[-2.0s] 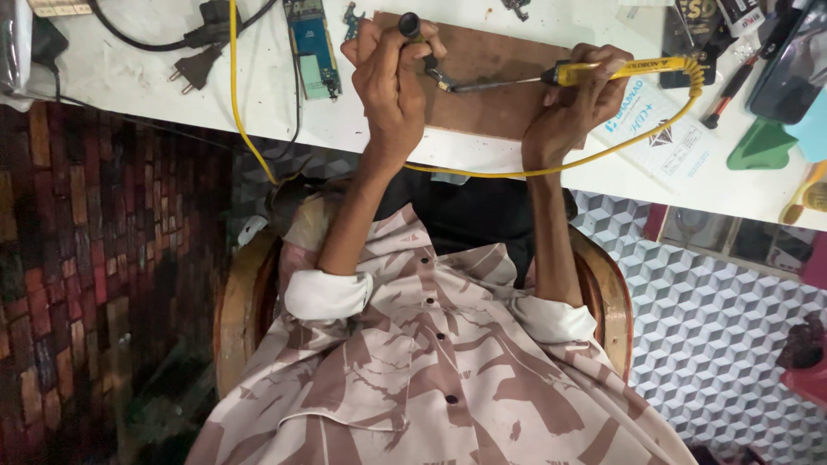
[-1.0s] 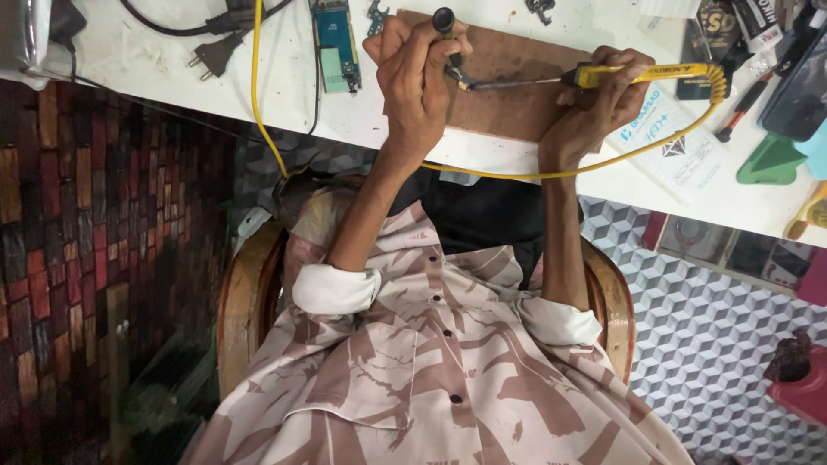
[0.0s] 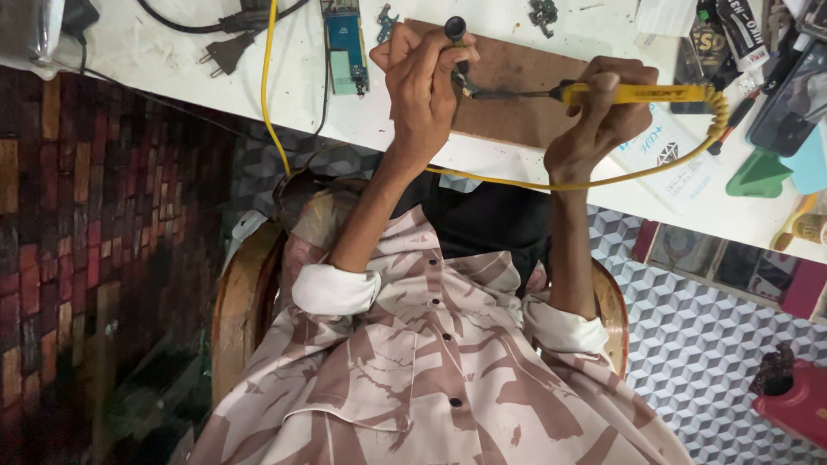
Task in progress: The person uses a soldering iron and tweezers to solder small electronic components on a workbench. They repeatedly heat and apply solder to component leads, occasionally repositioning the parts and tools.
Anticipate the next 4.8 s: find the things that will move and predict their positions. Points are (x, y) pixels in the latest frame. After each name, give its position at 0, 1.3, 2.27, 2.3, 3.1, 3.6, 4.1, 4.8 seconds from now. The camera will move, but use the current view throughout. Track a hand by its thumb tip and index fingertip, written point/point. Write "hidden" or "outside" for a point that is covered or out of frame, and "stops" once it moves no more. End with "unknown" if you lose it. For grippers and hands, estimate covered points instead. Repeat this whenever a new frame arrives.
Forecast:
yellow soldering iron: (581, 93) (585, 51) (581, 66) (579, 64) (592, 71) (561, 77) (536, 74) (534, 50)
black and green precision screwdriver: (459, 57) (466, 61) (477, 63) (474, 62) (465, 61) (472, 58) (468, 76) (451, 47)
left hand: (458, 43)/(472, 44) (456, 50)/(468, 43) (468, 58)/(475, 51) (468, 58)/(475, 51) (461, 54)/(463, 49) (466, 51)/(471, 46) (463, 54)/(468, 48) (464, 47)/(450, 36)
right hand: (614, 75)/(594, 74) (547, 60)/(572, 39) (549, 103)/(558, 66) (550, 107)/(553, 68) (559, 90)/(579, 58) (538, 94)/(547, 87) (516, 75)/(544, 51) (531, 87)/(556, 44)

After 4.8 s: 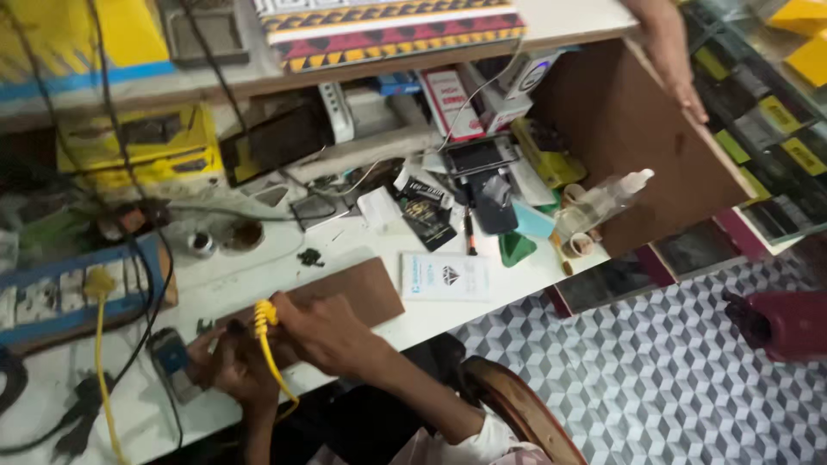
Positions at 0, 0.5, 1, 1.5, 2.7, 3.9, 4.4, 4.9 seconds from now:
yellow soldering iron: (264, 318) (255, 325) (255, 322) (262, 313) (271, 313) (256, 311) (296, 308) (288, 311)
black and green precision screwdriver: (242, 333) (229, 334) (229, 329) (232, 323) (258, 322) (237, 331) (248, 333) (257, 335)
left hand: (248, 328)/(239, 326) (241, 332)/(242, 330) (240, 328)/(236, 330) (238, 329)/(234, 332) (260, 395)/(229, 388) (174, 352)/(170, 330) (157, 388)/(161, 374) (231, 361)/(214, 325)
right hand: (278, 334)/(276, 304) (263, 338)/(277, 313) (268, 338)/(270, 311) (271, 334)/(278, 306) (269, 330)/(280, 305) (252, 330)/(264, 292) (286, 342)/(264, 318) (299, 343)/(273, 327)

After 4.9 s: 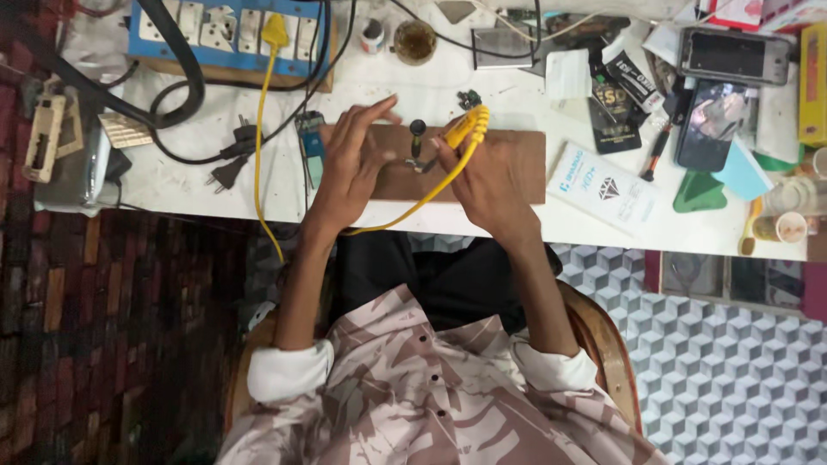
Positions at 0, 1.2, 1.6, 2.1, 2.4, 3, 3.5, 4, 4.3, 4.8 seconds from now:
yellow soldering iron: (457, 133) (455, 136) (444, 152) (455, 147) (457, 149) (546, 129) (483, 84) (458, 92) (462, 83) (459, 95)
black and green precision screwdriver: (416, 142) (406, 146) (402, 139) (399, 139) (396, 138) (399, 141) (394, 147) (391, 146) (397, 138) (386, 143)
left hand: (392, 155)/(392, 107) (405, 141)/(407, 113) (402, 133)/(396, 106) (398, 131)/(392, 103) (400, 133)/(391, 105) (396, 137)/(388, 111) (392, 140)/(380, 115) (381, 143)/(370, 119) (385, 139)/(374, 113) (377, 132)/(364, 109)
right hand: (451, 172)/(436, 142) (454, 163)/(435, 146) (440, 166)/(426, 142) (431, 150)/(446, 134) (437, 152)/(446, 143) (542, 138)/(555, 134) (478, 90)/(479, 78) (453, 97)/(451, 78) (467, 104)/(464, 72) (473, 118)/(467, 82)

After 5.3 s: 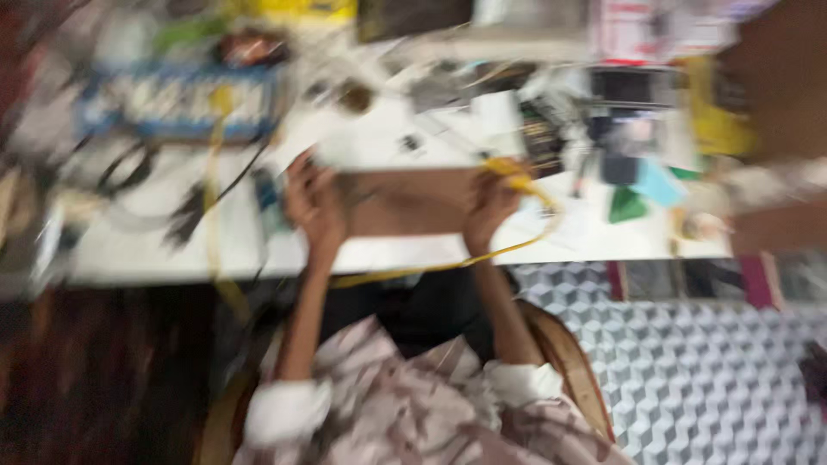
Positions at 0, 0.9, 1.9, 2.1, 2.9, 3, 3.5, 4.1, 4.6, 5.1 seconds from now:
yellow soldering iron: (500, 169) (461, 182) (466, 184) (465, 183) (465, 174) (461, 173) (460, 173) (461, 167) (456, 169) (452, 170)
black and green precision screwdriver: (339, 182) (320, 207) (336, 213) (337, 209) (348, 205) stops
left hand: (321, 177)/(310, 161) (293, 198)/(278, 180) (323, 208)/(310, 191) (322, 209)/(311, 191) (327, 201)/(316, 186) (327, 199)/(314, 183) (325, 203)/(312, 186) (320, 193)/(303, 180) (326, 195)/(311, 178) (322, 198)/(310, 183)
right hand: (503, 176)/(501, 164) (481, 175)/(468, 180) (490, 173)/(477, 180) (490, 173)/(475, 180) (486, 167)/(473, 174) (485, 165)/(471, 174) (482, 166)/(466, 176) (481, 157)/(465, 168) stops

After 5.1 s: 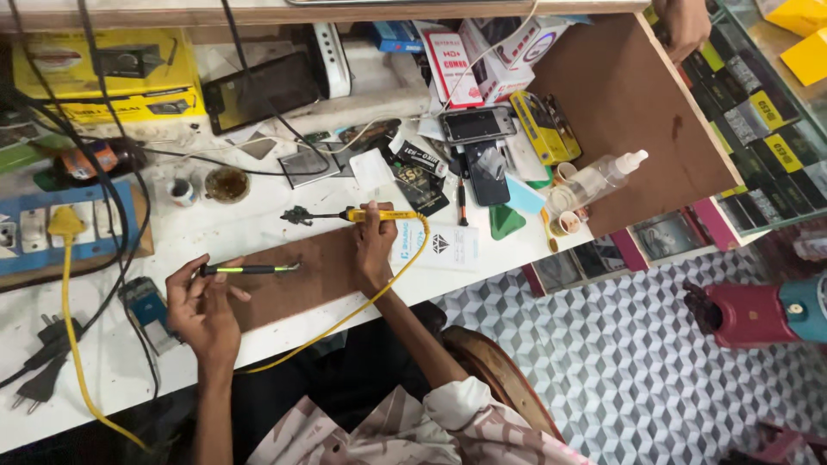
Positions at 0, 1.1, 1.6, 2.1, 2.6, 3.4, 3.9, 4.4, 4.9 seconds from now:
black and green precision screwdriver: (248, 269) hidden hidden hidden (269, 279) hidden hidden hidden (224, 288)
small circuit board piece: (289, 269) hidden (284, 270) (282, 267) (283, 277) (285, 293) (288, 296) (286, 283) (286, 283)
left hand: (222, 268)/(207, 255) (314, 288)/(307, 256) (287, 305)/(296, 272) (300, 280)/(294, 259) (266, 265)/(235, 260) (274, 305)/(275, 269) (275, 309)/(278, 280) (217, 268)/(230, 285) (173, 252)/(199, 240)

